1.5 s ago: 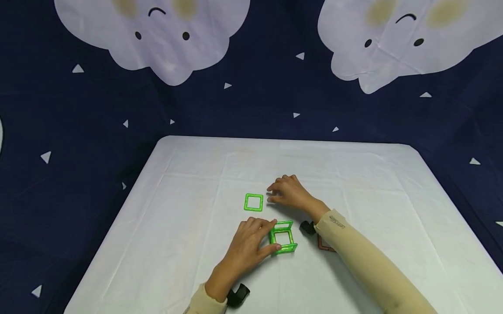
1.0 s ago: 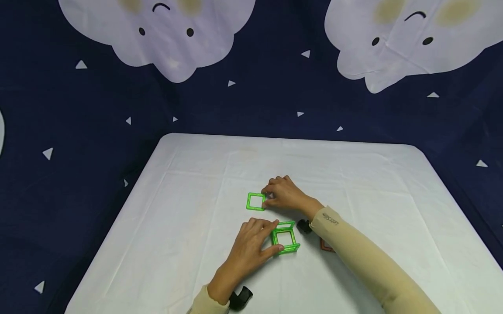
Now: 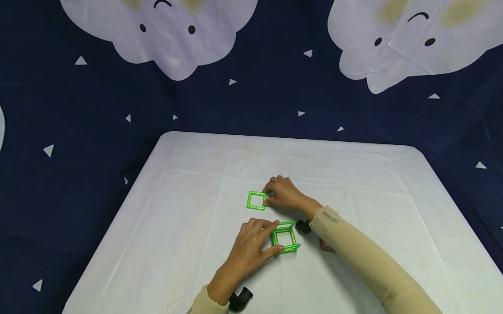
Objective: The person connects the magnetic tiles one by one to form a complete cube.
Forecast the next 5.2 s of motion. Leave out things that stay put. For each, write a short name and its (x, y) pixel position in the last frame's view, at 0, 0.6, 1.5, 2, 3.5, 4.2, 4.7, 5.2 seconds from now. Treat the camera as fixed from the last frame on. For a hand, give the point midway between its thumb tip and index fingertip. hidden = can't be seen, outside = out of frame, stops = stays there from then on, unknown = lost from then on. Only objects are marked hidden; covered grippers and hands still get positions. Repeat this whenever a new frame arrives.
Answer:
green square magnetic tile: (257, 201) (258, 198) (278, 194) (294, 205) (303, 222) (305, 221) (309, 223) (307, 231)
right hand: (264, 199) (266, 196) (289, 193) (306, 206) (314, 230) (315, 230) (319, 232) (316, 240)

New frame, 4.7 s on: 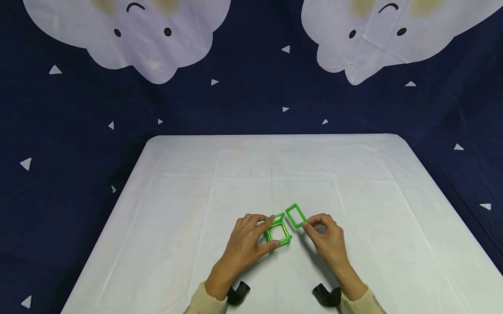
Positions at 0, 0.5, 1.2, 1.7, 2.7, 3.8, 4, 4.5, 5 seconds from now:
green square magnetic tile: (296, 216) (295, 225) (290, 224) (287, 225) stops
left hand: (278, 231) (279, 231) (278, 231) (275, 230) (274, 228) (268, 228) stops
right hand: (306, 225) (304, 232) (298, 232) (294, 232) (302, 236) (330, 232) stops

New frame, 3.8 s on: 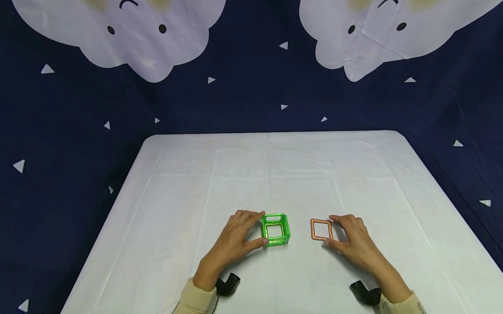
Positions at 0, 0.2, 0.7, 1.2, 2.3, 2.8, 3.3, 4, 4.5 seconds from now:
orange square magnetic tile: (321, 229) (321, 229) (321, 230) (321, 231) (317, 225) (310, 220) (300, 216) (282, 219) (275, 222)
right hand: (329, 231) (329, 231) (329, 231) (329, 233) (326, 228) (318, 224) (308, 220) (290, 223) (283, 225)

